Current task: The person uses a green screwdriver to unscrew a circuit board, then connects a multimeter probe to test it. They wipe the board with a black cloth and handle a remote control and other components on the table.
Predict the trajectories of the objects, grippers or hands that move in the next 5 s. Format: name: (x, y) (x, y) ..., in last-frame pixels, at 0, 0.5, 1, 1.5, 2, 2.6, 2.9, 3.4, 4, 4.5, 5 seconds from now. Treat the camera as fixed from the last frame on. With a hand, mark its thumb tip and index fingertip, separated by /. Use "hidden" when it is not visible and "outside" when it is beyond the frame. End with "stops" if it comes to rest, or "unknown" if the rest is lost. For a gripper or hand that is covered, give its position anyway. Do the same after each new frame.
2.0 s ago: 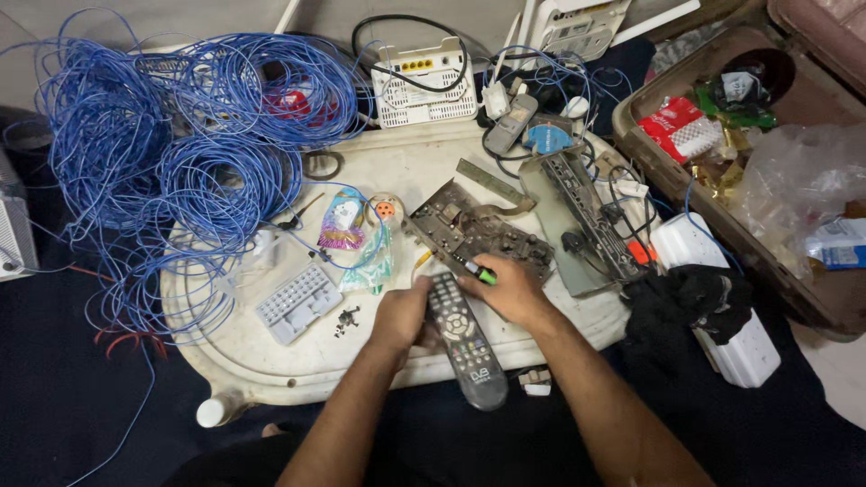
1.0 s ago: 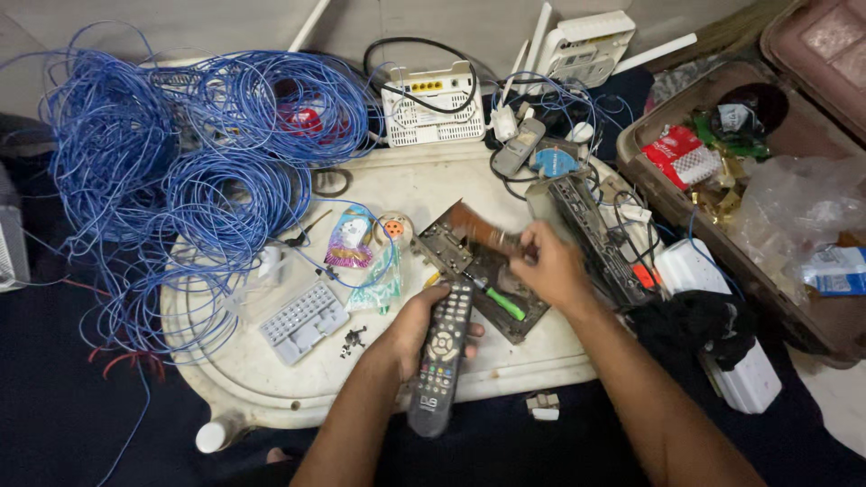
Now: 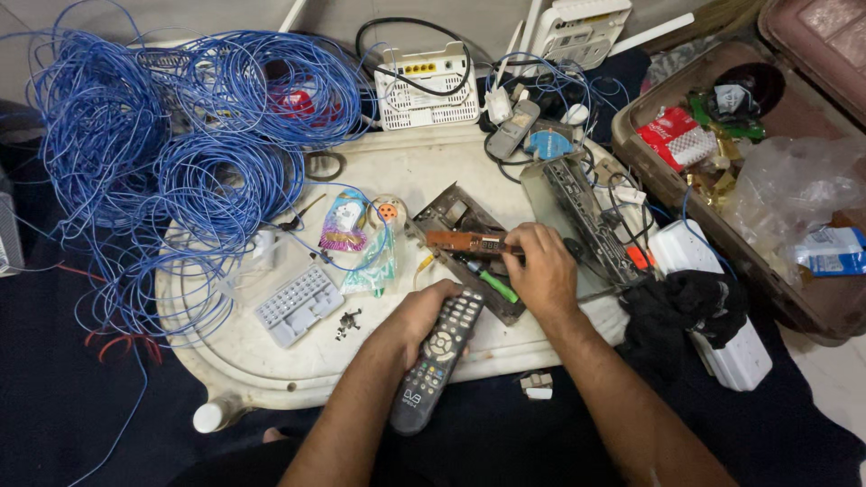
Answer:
dark grey remote control: (437, 360) (436, 359) (435, 359) (213, 268) (235, 297) stops
narrow brown circuit board with ribbon cable: (471, 242) (470, 241) (470, 239) (479, 223) (468, 227) (473, 252) (477, 251) (479, 254) stops
left hand: (459, 289)/(471, 311) (457, 287)/(468, 311) (453, 288)/(466, 311) (163, 212)/(153, 211) (266, 237)/(225, 205) (459, 268)/(462, 242) (463, 272)/(468, 246) (467, 276)/(471, 252) (466, 272)/(470, 250) (467, 271)/(471, 252) (473, 274)/(475, 255)
right hand: (507, 251)/(513, 239) (504, 253)/(506, 233) (502, 253)/(506, 232) (494, 250)/(507, 225) (500, 247)/(500, 216) (495, 259)/(514, 241) (485, 261)/(478, 261) (490, 261)/(482, 266) (484, 265)/(481, 265) (485, 266)/(481, 264) (480, 272)/(480, 259)

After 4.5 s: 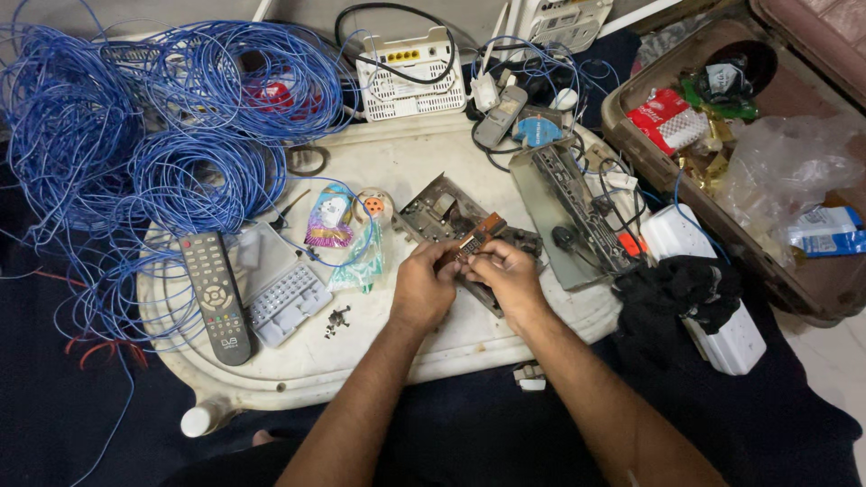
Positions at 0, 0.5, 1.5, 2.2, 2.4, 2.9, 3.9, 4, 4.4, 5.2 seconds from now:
narrow brown circuit board with ribbon cable: (470, 243) (472, 246) (469, 248) (474, 249) (473, 246) (482, 237) (484, 231) (484, 230) (484, 230) (470, 253)
left hand: (455, 264)/(459, 244) (461, 267)/(463, 247) (456, 270)/(465, 247) (441, 276)/(452, 254) (441, 275)/(450, 253) (449, 270)/(452, 252) (451, 268)/(453, 255) (453, 262)/(455, 247) (447, 265)/(450, 251) (453, 297)/(446, 258)
right hand: (473, 258)/(469, 255) (469, 264)/(468, 251) (484, 254)/(476, 254) (500, 243)/(489, 246) (493, 243)/(484, 242) (466, 264)/(472, 236) (465, 264)/(469, 238) (462, 269)/(467, 238) (459, 267)/(463, 238) (458, 286)/(455, 263)

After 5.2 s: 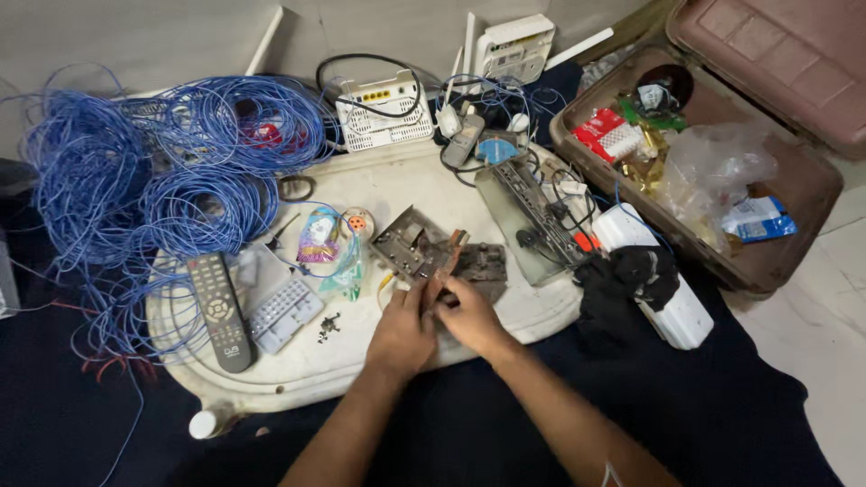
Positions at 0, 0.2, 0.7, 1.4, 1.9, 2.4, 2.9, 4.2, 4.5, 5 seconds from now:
narrow brown circuit board with ribbon cable: (442, 271) (437, 276) (435, 279) (433, 276) (434, 276) (435, 273) (429, 255) (421, 264) stops
left hand: (428, 311)/(420, 276) (425, 314)/(415, 288) (406, 303)/(405, 276) (413, 299)/(408, 275) (414, 317)/(406, 273) (422, 297)/(414, 269) (412, 279)/(373, 239) (404, 278)/(395, 263) (417, 284)/(385, 259) (413, 280)/(382, 259)
right hand: (435, 303)/(431, 282) (438, 312)/(437, 285) (493, 290)/(497, 276) (467, 288)/(470, 270) (451, 284)/(453, 268) (452, 289)/(449, 250) (442, 275)/(450, 250) (443, 260)/(450, 247) (464, 194)/(477, 171) (478, 163)/(505, 130)

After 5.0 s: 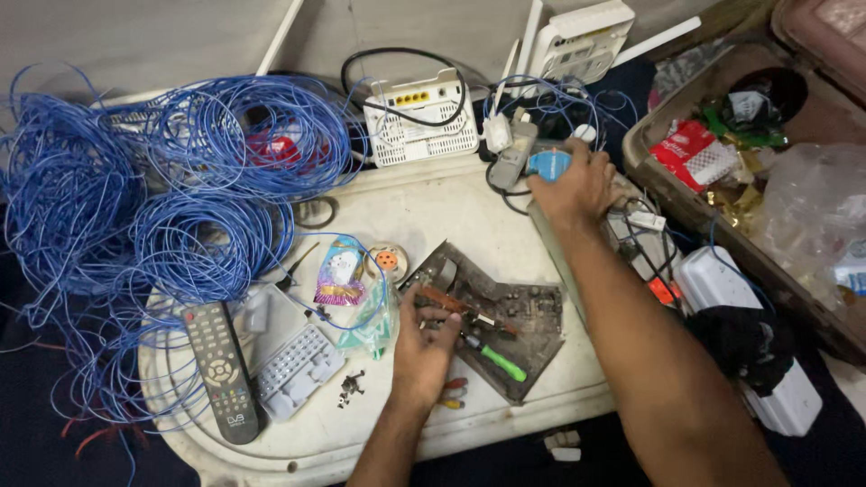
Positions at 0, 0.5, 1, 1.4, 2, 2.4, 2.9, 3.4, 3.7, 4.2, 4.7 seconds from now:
narrow brown circuit board with ribbon cable: (463, 310) (465, 313) (467, 318) (469, 321) (472, 327) (472, 332) (468, 331) (468, 332) (464, 320) stops
small blue and grey meter: (549, 164) (487, 299) (486, 344) (495, 338) (500, 320) (528, 308) (525, 310) (536, 239) (539, 170) (537, 171) (555, 175)
left hand: (457, 324)/(417, 291) (463, 335)/(422, 275) (478, 348)/(477, 303) (473, 328)/(456, 286) (498, 353)/(464, 291) (471, 357)/(468, 317) (471, 357)/(470, 320) (470, 359)/(469, 318) (474, 358)/(473, 318) (473, 358)/(469, 313) (475, 357)/(462, 315)
right hand: (535, 176)/(571, 136) (501, 281)/(486, 287) (497, 320)/(488, 315) (511, 315)/(482, 291) (503, 306)/(491, 273) (546, 286)/(511, 271) (543, 284)/(513, 271) (520, 246)/(532, 212) (534, 183)/(535, 139) (534, 195)/(553, 144) (508, 332)/(525, 277)

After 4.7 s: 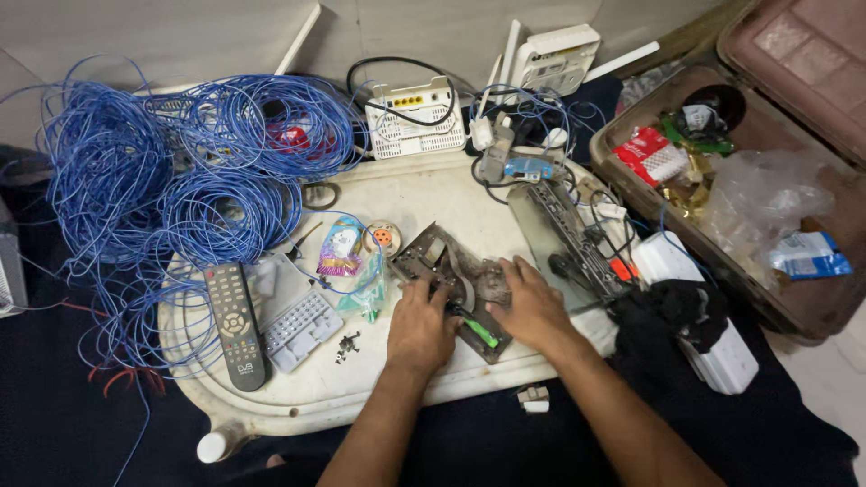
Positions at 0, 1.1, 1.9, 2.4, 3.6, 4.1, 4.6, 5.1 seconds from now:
green-handled screwdriver: (475, 329) (475, 329) (475, 329) (475, 329) (417, 316) (353, 385) (358, 362) (358, 362)
narrow brown circuit board with ribbon cable: (447, 291) (438, 277) (444, 281) (469, 237) (467, 219) stops
dusty metal chassis tray: (460, 288) (465, 277) (461, 285) (461, 285) (461, 285) (462, 284) (447, 271) (447, 271)
left hand: (460, 323)/(449, 287) (414, 378)/(418, 324) (422, 340)/(414, 295) (422, 342)/(418, 292) (413, 314)/(412, 306) (404, 335)/(393, 323) (435, 326)/(432, 311) (462, 328)/(454, 288)
right hand: (489, 304)/(505, 257) (477, 329)/(478, 313) (479, 304)/(486, 280) (495, 273)/(505, 253) (445, 337)/(444, 322) (467, 331)/(470, 324) (512, 290)/(524, 251) (493, 284)/(498, 248)

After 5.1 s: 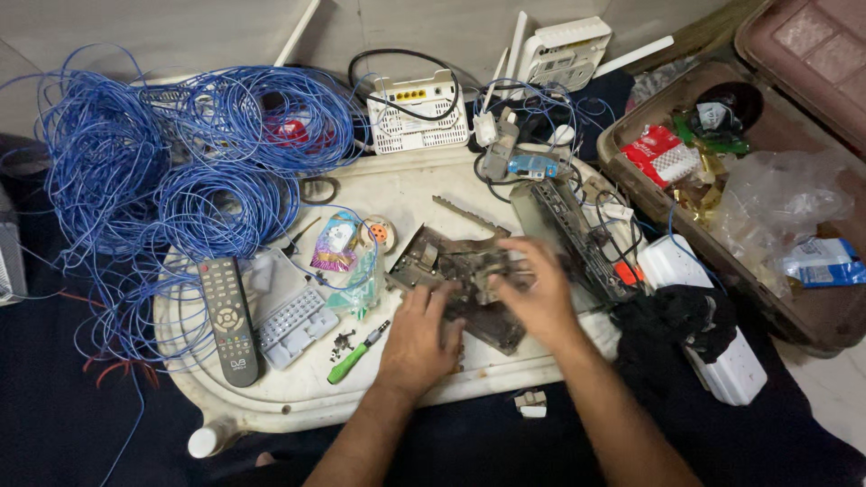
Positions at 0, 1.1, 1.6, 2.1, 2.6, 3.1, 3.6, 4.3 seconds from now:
small green circuit board with dusty components: (498, 275) (441, 291) (443, 296) (446, 290) (440, 293) (448, 296) stops
black cloth: (675, 330) (666, 332) (572, 310) (593, 314) (559, 310) (565, 309) (569, 311) (561, 302)
left hand: (460, 326)/(454, 285) (436, 314)/(424, 274) (443, 314)/(432, 274) (434, 315)/(424, 277) (434, 321)/(432, 281) stops
right hand: (494, 282)/(501, 245) (637, 287)/(665, 259) (464, 302)/(466, 269) (520, 298)/(521, 275) (452, 294)/(457, 278) (496, 274)/(495, 255) (502, 275)/(500, 254) (556, 263)/(552, 239)

